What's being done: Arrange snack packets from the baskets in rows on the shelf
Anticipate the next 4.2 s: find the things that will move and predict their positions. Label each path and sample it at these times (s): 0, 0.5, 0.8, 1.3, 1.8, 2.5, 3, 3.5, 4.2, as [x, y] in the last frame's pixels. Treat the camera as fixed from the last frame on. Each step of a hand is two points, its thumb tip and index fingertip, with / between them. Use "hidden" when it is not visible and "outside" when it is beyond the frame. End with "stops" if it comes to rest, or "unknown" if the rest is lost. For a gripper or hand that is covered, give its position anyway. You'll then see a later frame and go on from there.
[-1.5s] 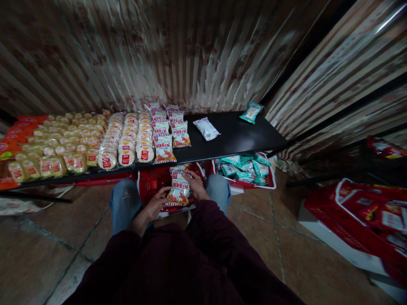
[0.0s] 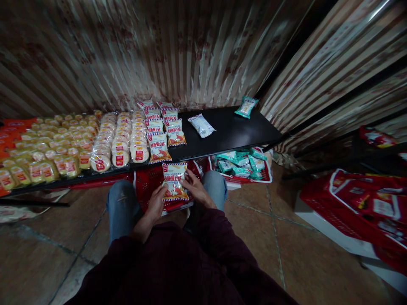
white and orange snack packet with striped edges: [175, 181] [173, 180] [173, 180] [174, 181] [175, 178] [167, 184] [165, 188] [165, 190] [170, 186]
left hand: [170, 183]/[171, 183] [170, 184]/[171, 183] [170, 185]/[170, 181] [170, 187]/[170, 181] [171, 189]/[167, 182] [166, 186]/[170, 182] [164, 190]/[169, 186] unknown
right hand: [180, 181]/[180, 169] [177, 185]/[181, 169] [178, 184]/[183, 168] [178, 184]/[182, 169] [177, 187]/[180, 173] [176, 188]/[172, 181] [173, 193]/[167, 189] [177, 188]/[171, 185] [171, 195]/[173, 181]

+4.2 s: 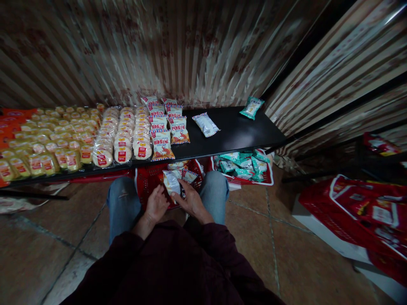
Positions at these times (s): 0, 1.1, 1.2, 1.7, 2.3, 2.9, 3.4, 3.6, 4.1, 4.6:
white and orange snack packet with striped edges: [172, 185] [179, 185] [179, 184] [184, 178] [189, 169] [190, 159] [189, 150] [188, 146] [186, 139] [185, 138]
left hand: [162, 185]/[168, 184] [175, 187]/[169, 179] [177, 187]/[172, 178] [182, 179]/[178, 174] [188, 170]/[184, 164] [189, 159]/[184, 155] [186, 155]/[180, 146] [186, 156]/[179, 145] [185, 155]/[182, 141] [186, 153]/[182, 141]
right hand: [174, 194]/[176, 180] [183, 187]/[182, 177] [184, 186]/[183, 177] [189, 181]/[186, 173] [197, 163]/[190, 161] [198, 156]/[192, 154] [196, 149]/[191, 149] [196, 145]/[190, 145] [194, 137]/[189, 138] [193, 136]/[189, 137]

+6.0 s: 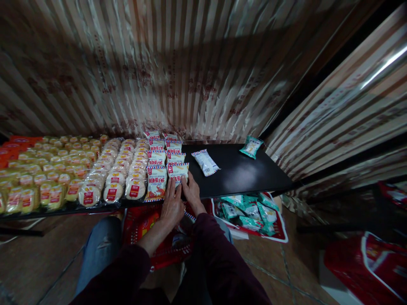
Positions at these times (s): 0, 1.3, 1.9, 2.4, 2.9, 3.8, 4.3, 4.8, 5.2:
left hand: [178, 201]/[182, 185] [176, 200]/[181, 185] [178, 226]/[186, 212] [164, 266]/[166, 260] [167, 263]/[166, 259] [165, 267]/[173, 254] unknown
right hand: [183, 176]/[186, 170] [185, 179]/[192, 173] [191, 205]/[192, 195] [165, 247]/[159, 243] [165, 247]/[160, 243] [180, 248]/[178, 248] [183, 250]/[181, 250] [185, 251]/[183, 250] [186, 223]/[184, 216]

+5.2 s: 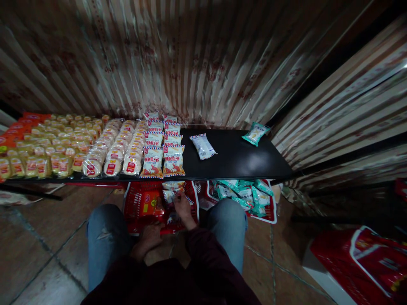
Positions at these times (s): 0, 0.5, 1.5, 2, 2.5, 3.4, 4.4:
left hand: [161, 237]/[165, 229] [165, 228]/[167, 220] [169, 191]/[171, 187] [164, 196]/[165, 194] [159, 193]/[158, 191] [158, 206]/[156, 202] [154, 190]/[156, 188]
right hand: [179, 199]/[178, 194] [185, 189]/[184, 182] [182, 189]/[176, 185] [177, 196]/[177, 188] [175, 200]/[173, 195] [177, 204]/[178, 199] [182, 197]/[178, 196]

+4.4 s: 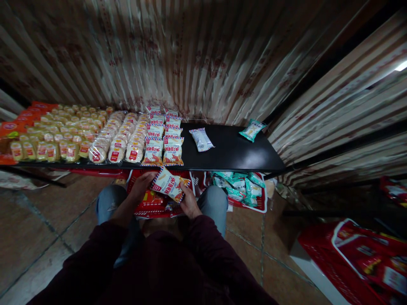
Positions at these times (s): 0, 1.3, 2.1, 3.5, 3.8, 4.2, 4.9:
left hand: [155, 175]/[157, 174] [157, 176]/[157, 179] [157, 177]/[157, 181] [166, 186]/[168, 184] [167, 187]/[168, 184] [169, 189]/[170, 185] [166, 182]/[167, 180]
right hand: [180, 182]/[176, 182] [177, 189]/[171, 191] [177, 189]/[172, 192] [184, 178]/[178, 177] [182, 176]/[178, 177] [186, 172]/[183, 175] [178, 180]/[176, 176]

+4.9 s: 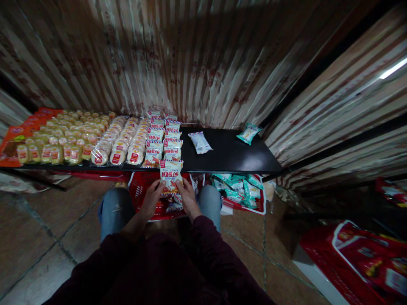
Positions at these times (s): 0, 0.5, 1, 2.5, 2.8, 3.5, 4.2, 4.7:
white and orange snack packet with striped edges: [170, 178] [171, 178] [173, 177] [175, 189] [176, 192] [176, 193] [175, 180] [181, 174]
left hand: [165, 182]/[166, 181] [165, 181]/[167, 183] [166, 176]/[169, 181] [173, 194]/[176, 192] [173, 196]/[177, 193] [173, 198]/[177, 193] [172, 185]/[175, 181] [181, 181]/[178, 173]
right hand: [177, 180]/[175, 177] [180, 181]/[176, 178] [181, 183]/[180, 178] [188, 172]/[184, 170] [184, 175]/[184, 176] [185, 174]/[184, 175] [184, 177]/[183, 173] [191, 178]/[195, 170]

